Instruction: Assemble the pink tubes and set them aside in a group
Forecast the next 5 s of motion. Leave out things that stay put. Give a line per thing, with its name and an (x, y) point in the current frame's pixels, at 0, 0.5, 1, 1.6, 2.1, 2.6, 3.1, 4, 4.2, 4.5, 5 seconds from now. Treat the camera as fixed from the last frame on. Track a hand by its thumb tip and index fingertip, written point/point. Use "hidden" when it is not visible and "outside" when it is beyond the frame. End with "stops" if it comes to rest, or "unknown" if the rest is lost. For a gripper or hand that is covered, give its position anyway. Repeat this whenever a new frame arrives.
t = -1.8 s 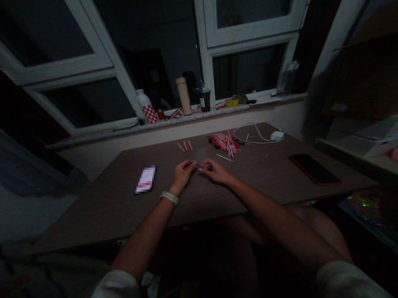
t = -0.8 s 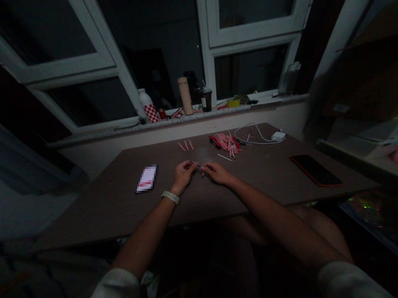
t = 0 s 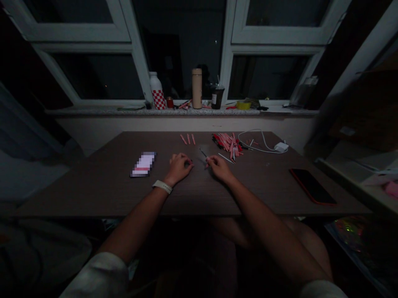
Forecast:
black and clear pen: (206, 156) (206, 158) (203, 162) stops
black pen grip: (190, 162) (189, 163) (189, 163) (189, 163) (189, 163) (188, 161) (187, 160) (186, 150) (187, 152) (192, 154) (196, 158)
left hand: (193, 165)/(191, 164) (194, 167)/(194, 167) (189, 151)/(189, 151) (190, 151)/(189, 152) (191, 152)/(189, 152) (195, 155)/(191, 156) (192, 161)/(188, 161) (188, 151)/(188, 146) (187, 151)/(186, 147) (192, 153)/(190, 150) (196, 155)/(193, 155)
right hand: (207, 158)/(207, 162) (206, 159)/(207, 164) (203, 163)/(203, 166) stops

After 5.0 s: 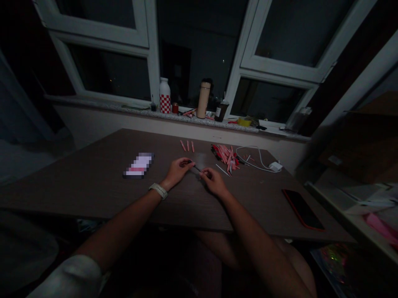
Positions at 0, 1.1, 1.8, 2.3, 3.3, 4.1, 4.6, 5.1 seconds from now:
left hand: (196, 164)/(192, 163) (188, 168)/(184, 168) (191, 161)/(190, 161) (194, 163)/(192, 163) stops

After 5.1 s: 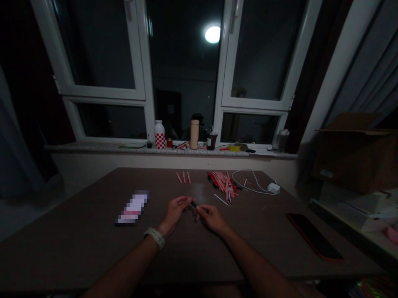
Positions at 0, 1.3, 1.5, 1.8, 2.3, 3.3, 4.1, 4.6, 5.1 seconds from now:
black and clear pen: (196, 207) (205, 198) (205, 199) (196, 189) (196, 175) (191, 176) stops
black pen grip: (193, 204) (197, 201) (198, 203) (191, 193) hidden hidden hidden hidden hidden
left hand: (192, 199)/(192, 199) (193, 203)/(194, 202) (195, 205)/(197, 204) (189, 196)/(190, 197) (196, 180)/(193, 174) unknown

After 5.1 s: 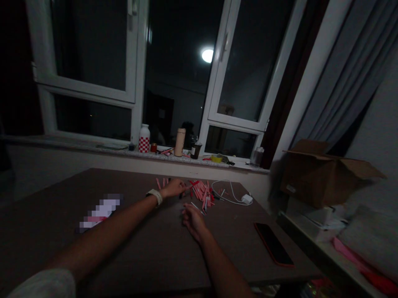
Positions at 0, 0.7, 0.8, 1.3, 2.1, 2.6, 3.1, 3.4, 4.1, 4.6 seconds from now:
red pen top section: (189, 187) (184, 209) (185, 210) (187, 210) (188, 209) (191, 212) (193, 211) (196, 210) (200, 209) (200, 209)
red pen grip: hidden (170, 211) (170, 211) (170, 211) (170, 210) (173, 214) (176, 213) (178, 210) (184, 210) (183, 210)
clear pen barrel: hidden (177, 210) (178, 211) (178, 210) (179, 209) (181, 213) (184, 211) (186, 210) (191, 209) (191, 209)
left hand: (190, 187)/(184, 192) (167, 211)/(165, 214) (167, 210)/(165, 215) (166, 207)/(164, 216) (165, 206)/(162, 219) (170, 211)/(166, 222) (171, 212)/(169, 215) (167, 211)/(167, 212) (157, 213)/(158, 214) (156, 208)/(157, 207)
right hand: (185, 205)/(185, 206) (184, 205)/(183, 213) (184, 205)/(184, 213) (184, 206)/(185, 213) (184, 207)/(185, 212) (177, 211)/(176, 214) (180, 211)/(179, 211) (184, 209)/(181, 210) (189, 207)/(187, 208) (188, 207)/(186, 209)

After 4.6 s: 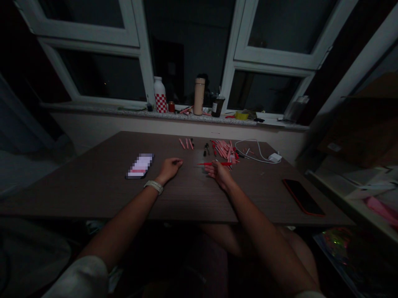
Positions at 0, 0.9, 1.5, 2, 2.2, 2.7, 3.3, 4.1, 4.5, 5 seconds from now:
red pen top section: (225, 164) (222, 164) (231, 163) (228, 163) (227, 163) (216, 164) (223, 163) (222, 163) (217, 164) (213, 165)
red pen grip: (208, 164) (206, 165) (216, 163) (211, 164) (211, 164) (198, 169) (192, 165) (187, 165) hidden hidden
red ink refill: (201, 165) (198, 167) (194, 169) (198, 169) stops
clear pen barrel: (215, 164) (213, 165) (223, 163) (219, 164) (218, 164) (207, 167) (210, 164) (211, 164) (206, 166) (200, 166)
left hand: (182, 162)/(183, 162) (193, 168)/(193, 167) (188, 170)/(187, 170) (187, 165)/(185, 166) (184, 163)/(183, 164) (199, 173)/(197, 170) (191, 166)/(190, 165) (187, 165)/(189, 161) (199, 171)/(199, 169) (195, 165)/(194, 172)
right hand: (212, 162)/(211, 163) (210, 164)/(208, 165) (221, 161)/(220, 161) (215, 161)/(214, 163) (215, 161)/(213, 163) (202, 166)/(203, 168) (212, 158)/(212, 165) (211, 159)/(213, 165) (203, 163)/(204, 167) (204, 162)/(205, 167)

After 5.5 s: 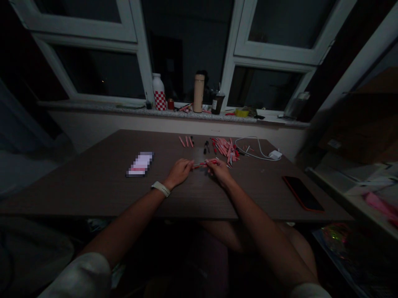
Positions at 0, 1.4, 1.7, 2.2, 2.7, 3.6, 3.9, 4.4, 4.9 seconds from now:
clear pen barrel: (200, 165) (203, 171) (203, 173) (203, 173) (203, 173) (203, 173) (203, 173) (203, 173) hidden
left hand: (195, 163)/(194, 169) (197, 174)/(194, 173) (198, 174)/(199, 169) (196, 174)/(199, 170) (194, 171)/(194, 171) (192, 167)/(192, 168) stops

